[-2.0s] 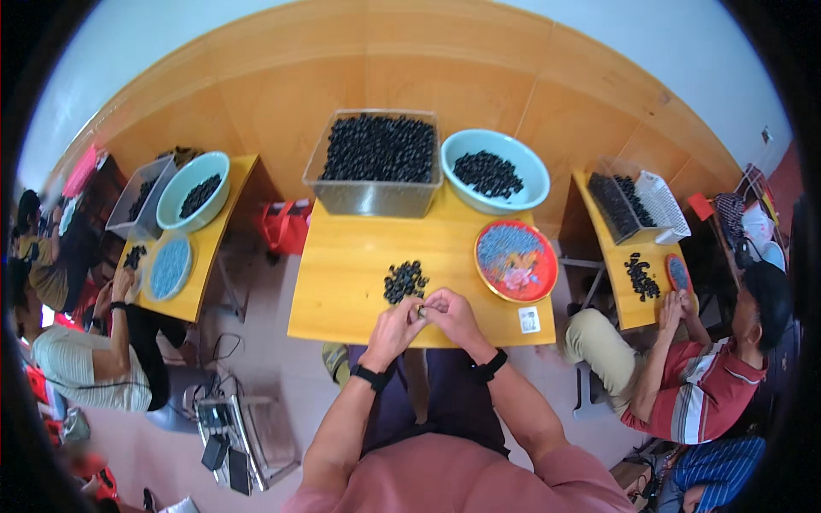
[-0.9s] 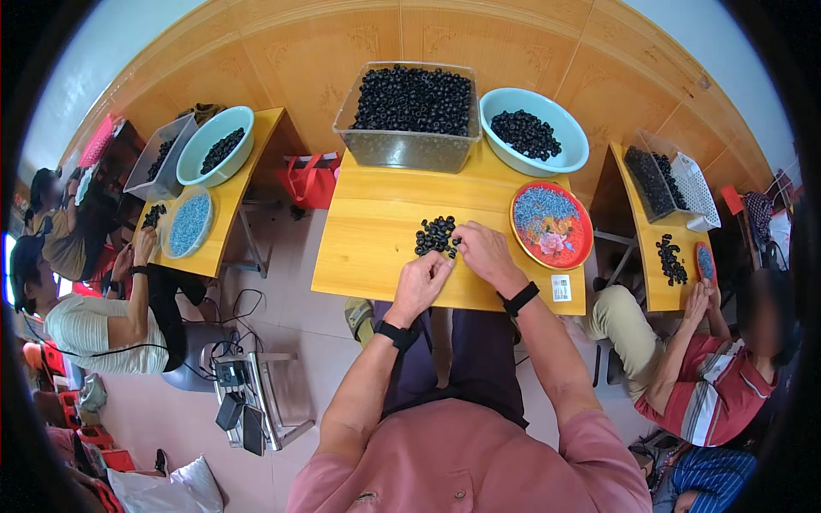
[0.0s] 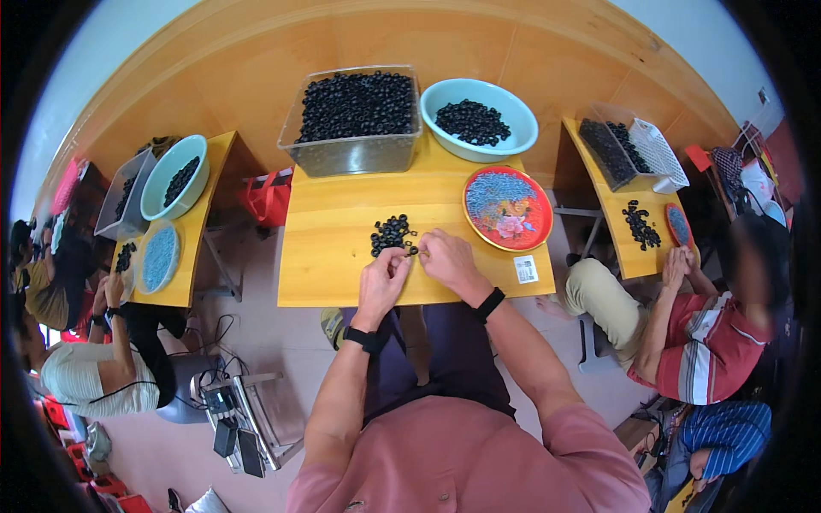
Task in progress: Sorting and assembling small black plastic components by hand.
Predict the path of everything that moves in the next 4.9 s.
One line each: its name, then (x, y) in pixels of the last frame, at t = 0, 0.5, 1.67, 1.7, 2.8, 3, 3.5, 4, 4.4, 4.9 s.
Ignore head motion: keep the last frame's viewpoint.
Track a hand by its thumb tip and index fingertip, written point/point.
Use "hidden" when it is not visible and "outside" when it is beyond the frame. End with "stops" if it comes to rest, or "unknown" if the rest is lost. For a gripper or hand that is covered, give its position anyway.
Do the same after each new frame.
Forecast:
tiny blue pin: hidden hidden hidden hidden hidden (503, 223) (418, 257) (413, 263) (416, 259) (421, 261)
right hand: (428, 253)/(427, 246) (424, 253)/(420, 244) (506, 223)/(508, 218) (508, 222)/(508, 219) (507, 222)/(512, 221) (509, 218)/(514, 217) (424, 260)/(422, 254) (415, 269)/(417, 262) (421, 262)/(425, 257) (424, 259)/(430, 257)

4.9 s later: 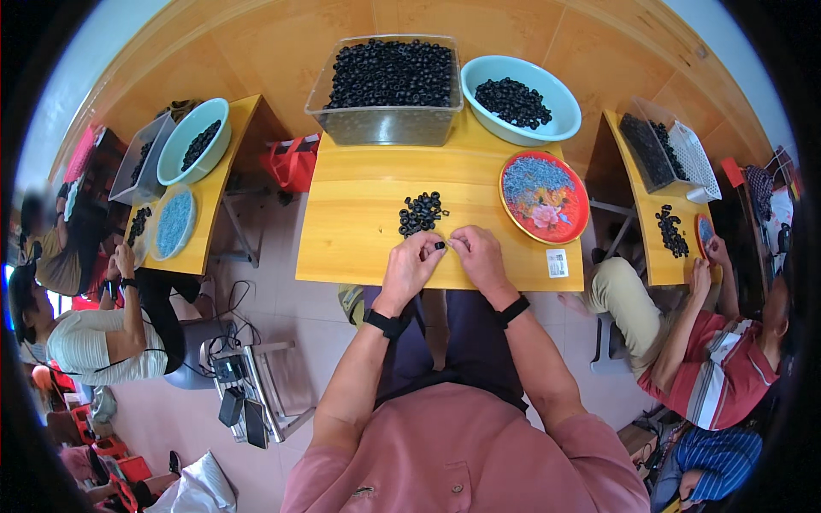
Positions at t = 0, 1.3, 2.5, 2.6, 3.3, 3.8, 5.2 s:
right hand: (451, 241)/(457, 239) (456, 222)/(460, 223) (452, 240)/(450, 232) (452, 240)/(450, 233) (451, 237)/(445, 233) (444, 235)/(442, 233) (441, 240)/(435, 234)

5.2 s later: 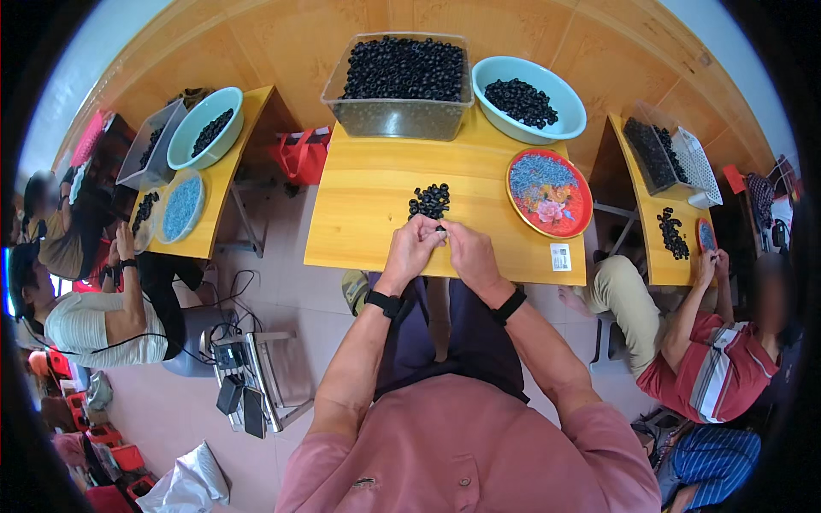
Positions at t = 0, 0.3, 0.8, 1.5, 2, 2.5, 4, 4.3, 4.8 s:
left hand: (443, 232)/(438, 227) (448, 239)/(443, 225) (449, 247)/(443, 233) (443, 248)/(437, 238) (434, 230)/(428, 224) (385, 212)/(411, 231) (439, 236)/(437, 228) stops
right hand: (449, 231)/(444, 225) (454, 231)/(454, 223) (446, 240)/(449, 238) (441, 243)/(447, 243) (477, 225)/(474, 222) (470, 197)/(467, 191) (525, 199)/(521, 198) (545, 209)/(539, 208) (545, 213)/(543, 213)

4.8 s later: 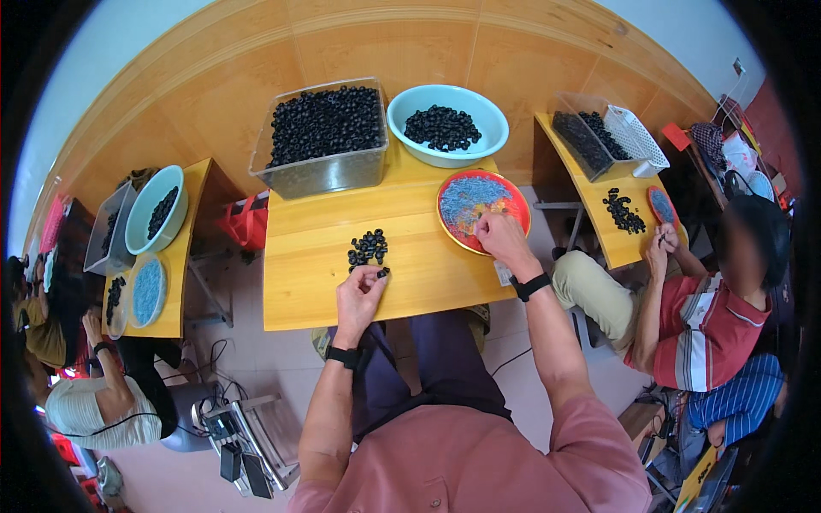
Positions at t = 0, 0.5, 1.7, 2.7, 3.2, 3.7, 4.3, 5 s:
right hand: (483, 230)/(482, 230) (392, 276)/(394, 273) (387, 280)/(392, 274) (399, 272)/(404, 271) (396, 277)/(396, 273) (397, 275)/(400, 271) (400, 273)/(400, 270) (397, 268)/(399, 263)

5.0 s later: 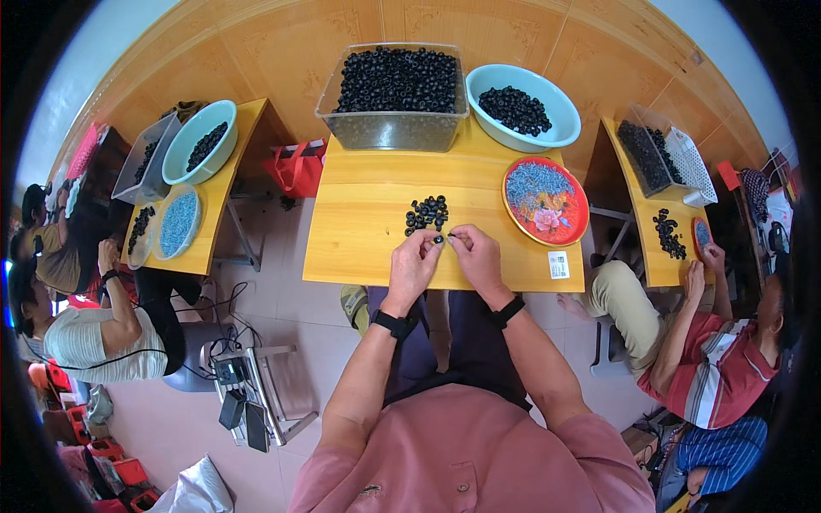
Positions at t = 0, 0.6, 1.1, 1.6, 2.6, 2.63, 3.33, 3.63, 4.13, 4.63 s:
right hand: (452, 239)/(454, 234) (455, 243)/(457, 235) (452, 245)/(452, 239) (453, 240)/(449, 234) (449, 236)/(443, 230) (449, 235)/(443, 230) (444, 237)/(439, 231) (448, 236)/(448, 229) (444, 246)/(444, 243) (440, 252)/(441, 249)

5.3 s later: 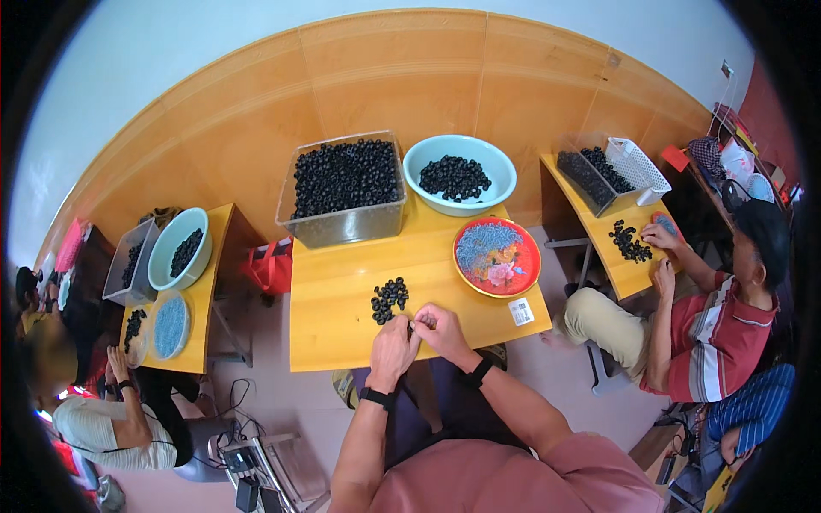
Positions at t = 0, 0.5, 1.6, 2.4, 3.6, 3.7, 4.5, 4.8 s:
small black plastic component: hidden hidden hidden (411, 306) (408, 322) stops
left hand: (418, 328)/(406, 327) (417, 334)/(407, 332) (362, 310)/(376, 320) (408, 316)/(402, 316) (412, 325)/(407, 319) stops
right hand: (415, 323)/(417, 323) (413, 326)/(417, 327) (469, 205)/(468, 190) (417, 307)/(413, 301) (476, 271)/(471, 268) (480, 269)/(474, 267) (494, 276)/(491, 273) (495, 275)/(495, 272)

